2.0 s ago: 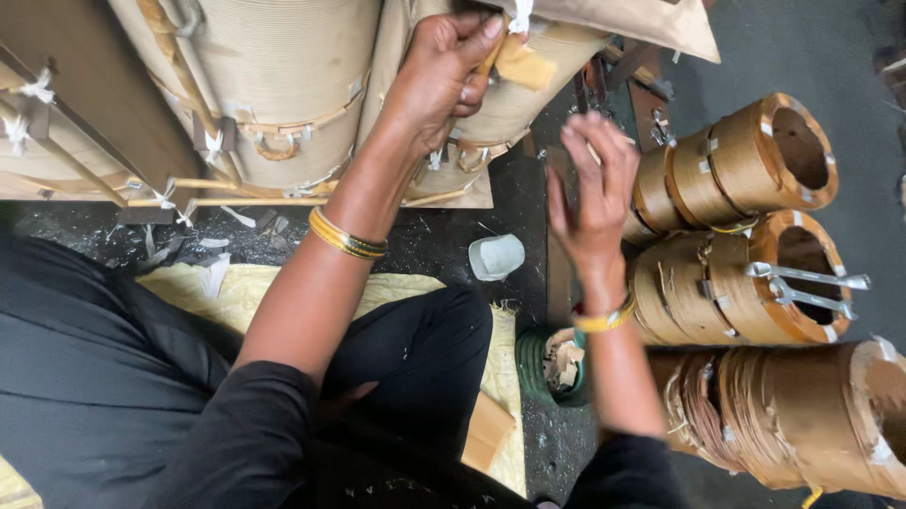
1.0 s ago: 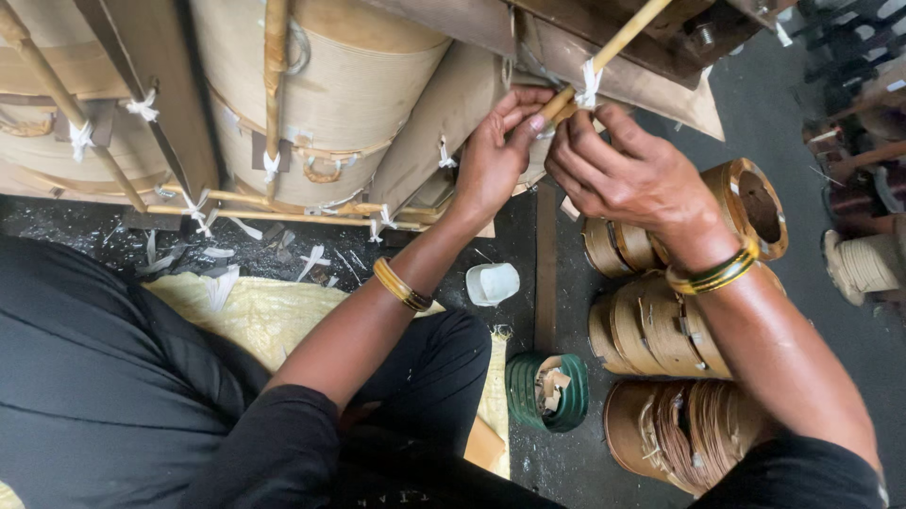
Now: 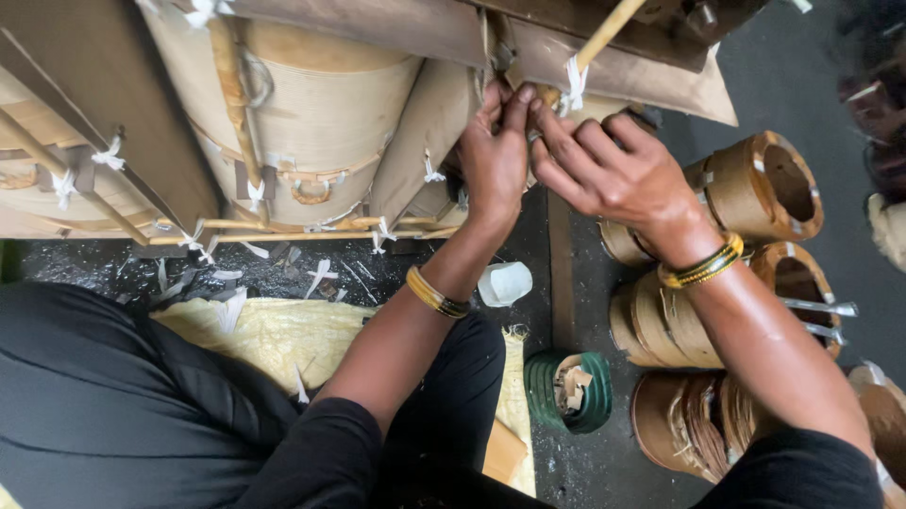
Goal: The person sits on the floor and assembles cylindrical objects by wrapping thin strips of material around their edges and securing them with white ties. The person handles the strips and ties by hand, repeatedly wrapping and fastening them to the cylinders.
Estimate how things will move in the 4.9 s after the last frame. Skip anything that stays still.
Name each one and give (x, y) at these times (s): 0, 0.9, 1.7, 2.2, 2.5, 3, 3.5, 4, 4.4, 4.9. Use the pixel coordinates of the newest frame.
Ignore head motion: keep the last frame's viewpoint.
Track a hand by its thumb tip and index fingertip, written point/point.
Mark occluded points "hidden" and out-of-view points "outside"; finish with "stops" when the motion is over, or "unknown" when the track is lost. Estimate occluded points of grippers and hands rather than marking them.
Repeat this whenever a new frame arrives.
folded bundle of brown paper: (503, 452) (503, 452) (503, 452) (503, 452) (503, 452) (503, 452) (533, 436) (550, 452) (547, 457) (549, 460)
left hand: (521, 94)/(530, 89) (537, 98)/(540, 85) (527, 120)/(526, 112) (519, 116)/(525, 118) (542, 191)/(550, 172) (585, 401)/(593, 396) (534, 416)/(542, 411) (571, 422)/(561, 430) (574, 411)/(568, 421) (563, 436)/(575, 429)
right hand: (556, 139)/(556, 137) (589, 140)/(577, 114) (567, 138)/(555, 124) (569, 166)/(568, 138) (595, 237)/(586, 212) (616, 469)/(630, 466) (531, 463)/(539, 454) (572, 445)/(578, 439) (565, 455)/(573, 454) (561, 460)/(569, 459)

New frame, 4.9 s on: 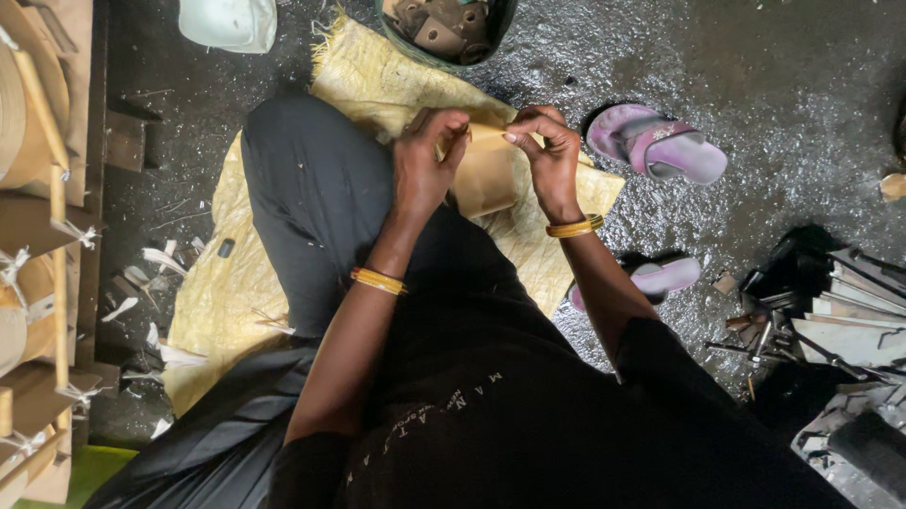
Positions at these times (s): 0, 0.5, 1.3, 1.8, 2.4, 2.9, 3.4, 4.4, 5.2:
folded bundle of brown paper: (486, 170) (480, 169) (467, 150) (497, 135) (466, 134) (473, 156) (480, 163) (441, 220) (441, 220)
long brown paper strip: hidden hidden (550, 122) (714, 121) (888, 162) outside (858, 131) (298, 312) (317, 295)
wide creased brown paper strip: hidden hidden hidden (638, 169) (783, 202) (862, 183) (739, 181) (282, 231) (262, 337)
left hand: (467, 136)/(463, 118) (464, 136)/(474, 114) (429, 121)/(434, 107) (434, 126)/(438, 86) (393, 85)/(391, 73) (407, 116)/(427, 72) (478, 198)/(498, 173) (241, 353)/(233, 348) (339, 296)/(314, 257)
right hand: (507, 138)/(509, 130) (503, 142)/(508, 139) (593, 121)/(590, 117) (869, 148)/(870, 142) outside outside outside (324, 266)/(300, 233) (321, 275)/(300, 285)

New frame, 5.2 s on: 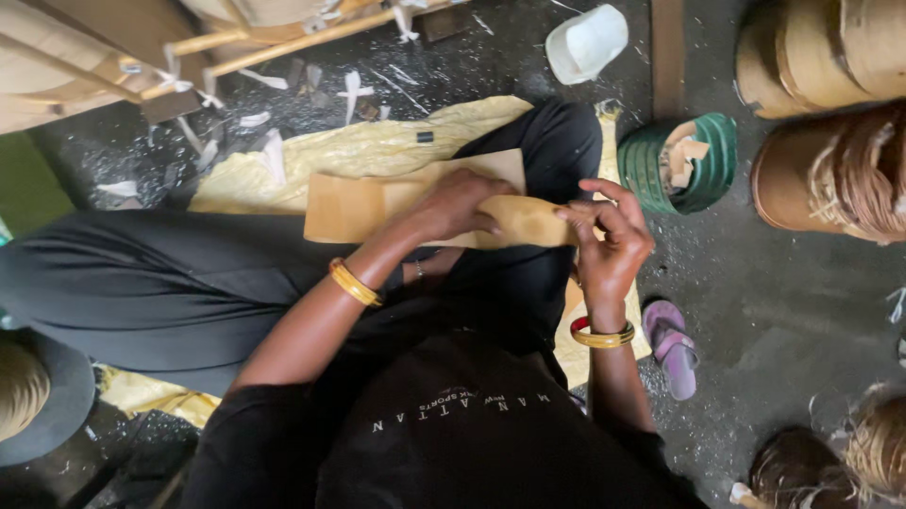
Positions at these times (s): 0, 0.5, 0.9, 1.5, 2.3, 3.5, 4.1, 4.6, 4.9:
long brown paper strip: (512, 221) (500, 197) (577, 188) (546, 186) (541, 194) (556, 208) (552, 198) (449, 152) (374, 171)
wide creased brown paper strip: (396, 202) (396, 202) (427, 194) (367, 208) stops
left hand: (496, 235)/(515, 197) (453, 191)/(435, 191) (438, 164)/(428, 163) (498, 184)/(492, 165) (487, 164)/(499, 172) (486, 196)/(510, 190) (514, 197)/(538, 194) (349, 207)/(371, 193) (307, 207)/(332, 195)
right hand: (572, 213)/(568, 205) (624, 165)/(625, 164) (659, 186)/(652, 185) (647, 182)/(640, 181) (620, 212)/(614, 207) (636, 228)/(627, 222) (589, 190)/(591, 189) (634, 115)/(636, 94) (585, 79)/(579, 8)

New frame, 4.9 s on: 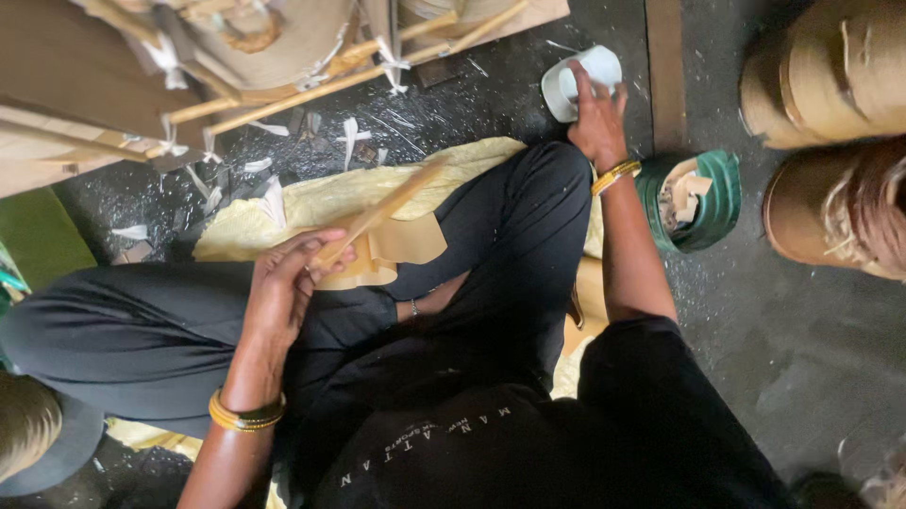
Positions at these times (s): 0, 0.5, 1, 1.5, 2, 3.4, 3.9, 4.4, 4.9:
long brown paper strip: (379, 213) (373, 203) (420, 253) (442, 214) (446, 168) (454, 111) (474, 101) outside (472, 25)
left hand: (316, 246)/(340, 235) (319, 188)/(320, 176) (402, 156)/(408, 135) (430, 134)/(433, 120) (424, 66)/(412, 42) (419, 64)/(420, 30) (419, 73)/(426, 28) (424, 66)/(414, 34) (419, 71)/(415, 41)
right hand: (581, 124)/(574, 62) (586, 109)/(587, 49) (455, 190)/(424, 142) (438, 138)/(420, 133) (430, 79)/(420, 68) (439, 98)/(433, 105) (453, 52)/(445, 69) (464, 82)/(458, 26) (476, 62)/(475, 46)

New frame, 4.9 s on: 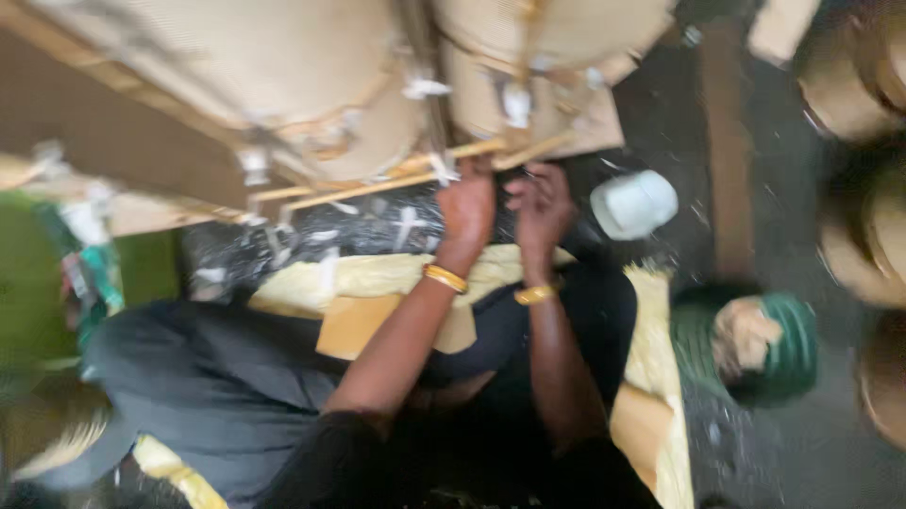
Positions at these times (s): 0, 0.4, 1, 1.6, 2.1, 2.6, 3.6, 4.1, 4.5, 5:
long brown paper strip: (531, 151) hidden hidden hidden (536, 193) (532, 149) (504, 164) (501, 154) (504, 154) (515, 181)
left hand: (480, 183)/(480, 158) (508, 182)/(500, 181) (501, 185)/(496, 182) (514, 183)/(509, 198) (491, 189)/(502, 159) (490, 183)/(486, 158) (506, 174)/(504, 160) (497, 179)/(498, 169) (507, 175)/(503, 167) (509, 179)/(509, 165)
right hand: (529, 182)/(531, 169) (493, 169)/(494, 158) (487, 179)/(493, 176) (502, 208)/(515, 209) (545, 177)/(530, 201) (527, 197)/(520, 165) (498, 197)/(509, 164) (521, 173)/(504, 175) (517, 170)/(510, 168) (501, 184)/(512, 182)

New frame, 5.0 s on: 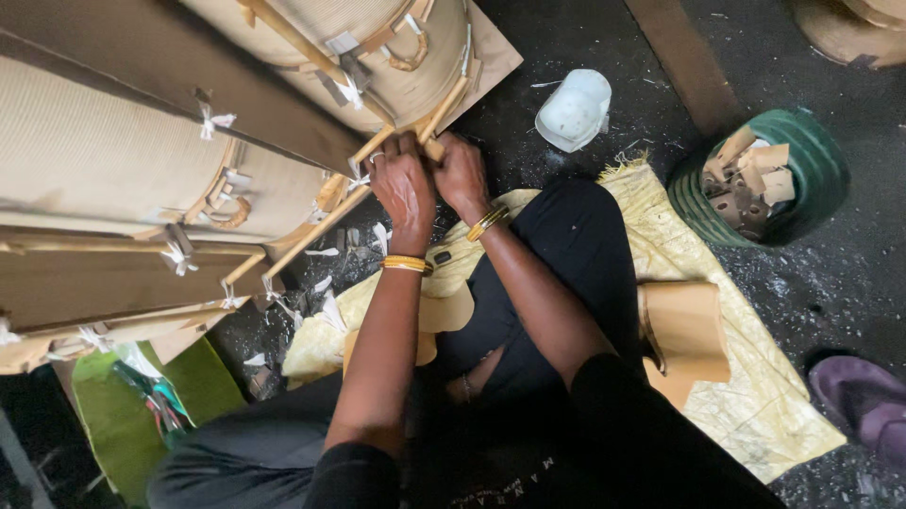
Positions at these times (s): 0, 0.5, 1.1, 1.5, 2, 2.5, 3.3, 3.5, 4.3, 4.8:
long brown paper strip: (432, 147) (443, 150) (414, 118) (418, 125) (418, 131) hidden hidden hidden (449, 151) (452, 142)
left hand: (416, 150)/(410, 138) (412, 152)/(405, 128) (406, 140)/(404, 135) (425, 143)/(414, 131) (433, 148)/(416, 131) (442, 155)/(433, 136) (442, 148)/(441, 141) (444, 149)/(432, 128) (439, 158)/(431, 137) (435, 154)/(425, 138)
right hand: (427, 156)/(437, 148) (446, 148)/(449, 160) (444, 143)/(428, 122) (441, 143)/(424, 127) (443, 164)/(437, 129) (441, 154)/(441, 131) (449, 146)/(445, 137) (440, 154)/(445, 139) (440, 162)/(446, 153) (458, 140)/(460, 163)

